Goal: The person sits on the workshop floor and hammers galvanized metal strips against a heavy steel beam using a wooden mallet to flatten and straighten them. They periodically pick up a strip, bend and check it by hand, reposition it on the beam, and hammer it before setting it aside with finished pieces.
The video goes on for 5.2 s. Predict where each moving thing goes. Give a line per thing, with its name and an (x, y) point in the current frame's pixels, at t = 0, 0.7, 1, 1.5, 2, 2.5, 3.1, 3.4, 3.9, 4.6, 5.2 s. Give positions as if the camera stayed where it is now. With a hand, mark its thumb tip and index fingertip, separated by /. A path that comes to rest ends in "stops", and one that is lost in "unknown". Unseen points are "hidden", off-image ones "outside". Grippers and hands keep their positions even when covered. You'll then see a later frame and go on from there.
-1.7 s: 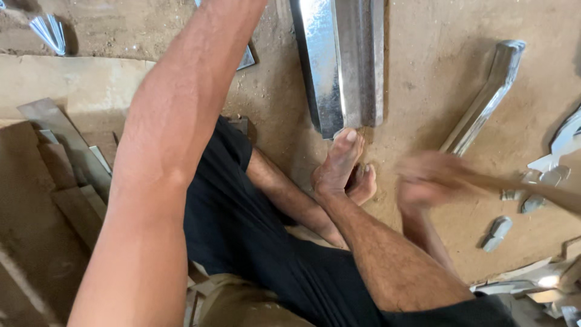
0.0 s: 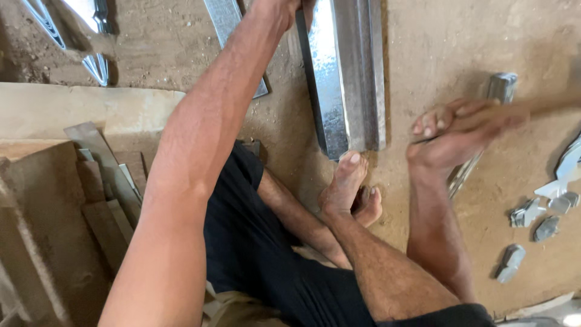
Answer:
wooden mallet: (549, 107) (380, 11) outside (531, 16) outside (435, 41) (440, 62) (371, 91) (518, 128) (436, 104) (457, 122)
long galvanized metal strip: hidden (323, 58) (323, 54) (324, 55) (324, 56) (318, 48) (313, 41) (312, 44) (318, 52) (317, 43) (337, 71)
right hand: (475, 113)/(436, 119) (424, 79)/(417, 85) (424, 56)/(409, 81) (458, 36)/(431, 56) (465, 19)/(432, 40) (415, 95)/(403, 111) (419, 138)/(408, 149) (398, 152)/(399, 157) (439, 180)/(426, 181) (406, 160)/(402, 172) (345, 121)/(365, 98)

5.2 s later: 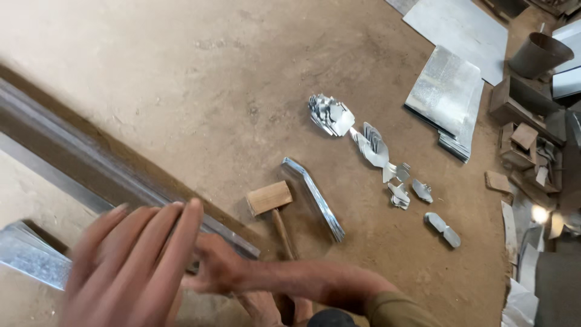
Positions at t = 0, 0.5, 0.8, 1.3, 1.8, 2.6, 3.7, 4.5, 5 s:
wooden mallet: (273, 205) (273, 205) (273, 205) (273, 205) (273, 205) (292, 214) (349, 227) (281, 191) (172, 192)
long galvanized metal strip: (176, 248) (188, 257) (189, 267) (191, 246) (96, 236) (157, 239) (173, 245) (185, 247) (185, 245)
left hand: (163, 239)/(169, 219) (178, 250)/(174, 232) (189, 260)/(179, 243) (214, 258)/(199, 243) (177, 274)/(147, 265) (199, 264)/(181, 253) (200, 263)/(181, 254) (204, 257)/(181, 253) (136, 209)/(136, 217)
right hand: (191, 272)/(188, 250) (187, 276)/(196, 268) (188, 288)/(202, 272) (188, 270)/(194, 258) (244, 229)/(255, 203) (303, 256)/(307, 254) (304, 255)/(299, 249) (271, 226)/(277, 227) (212, 206)/(213, 220)

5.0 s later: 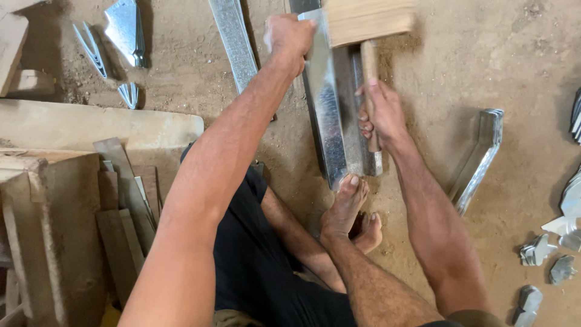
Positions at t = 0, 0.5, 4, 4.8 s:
wooden mallet: (369, 35) (551, 73) (534, 242) (533, 183)
right hand: (387, 88)/(371, 101) (486, 80)/(444, 76) (427, 210)/(412, 209) (470, 187)/(430, 175)

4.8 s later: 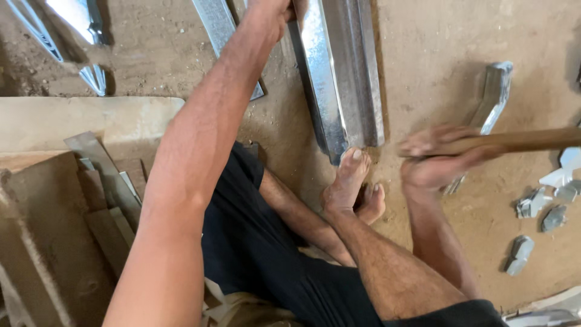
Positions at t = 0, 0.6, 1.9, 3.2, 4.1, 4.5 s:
wooden mallet: (545, 140) (510, 56) outside (492, 71) (411, 103) (425, 96)
long galvanized metal strip: (320, 68) (320, 65) (317, 59) (308, 49) (309, 48) (313, 51)
left hand: outside outside outside (317, 78)/(309, 69) (319, 76)/(312, 67) (321, 76)/(314, 66)
right hand: (477, 148)/(433, 139) (468, 96)/(429, 98) (444, 20)/(409, 41) (455, 129)/(422, 130) (410, 165)/(409, 166) (414, 155)/(410, 169)

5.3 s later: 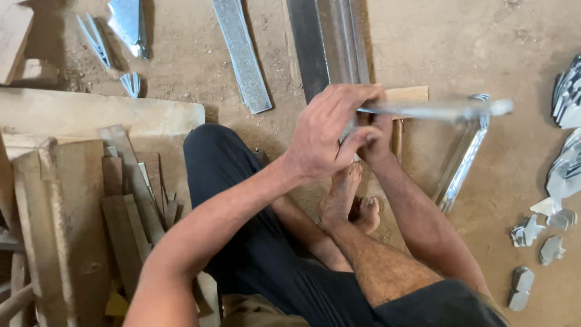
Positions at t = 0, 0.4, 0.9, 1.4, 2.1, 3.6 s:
wooden mallet: (399, 102) (399, 102) (421, 118) (527, 232) (405, 136) outside
long galvanized metal strip: (409, 110) (324, 39) (323, 62) (324, 65) (331, 91) (330, 75)
left hand: (369, 130)/(370, 89) (320, 23)/(314, 25) (317, 36)/(306, 40) (324, 34)/(317, 49) (328, 92)/(321, 86) (329, 87)/(323, 79)
right hand: (381, 117)/(371, 90) (380, 135)/(406, 118) (400, 183)/(408, 180) (478, 217)/(472, 203) (402, 193)/(395, 200) (378, 76)/(392, 84)

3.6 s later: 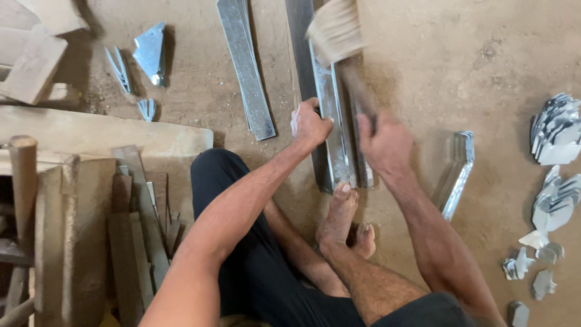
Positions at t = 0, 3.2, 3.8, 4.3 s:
wooden mallet: (340, 47) (456, 187) (406, 170) (406, 170)
long galvanized metal strip: (330, 109) hidden (359, 106) (369, 155)
right hand: (373, 113)/(386, 119) (411, 232)/(412, 236) (357, 176)/(372, 156) (331, 132)/(333, 129)

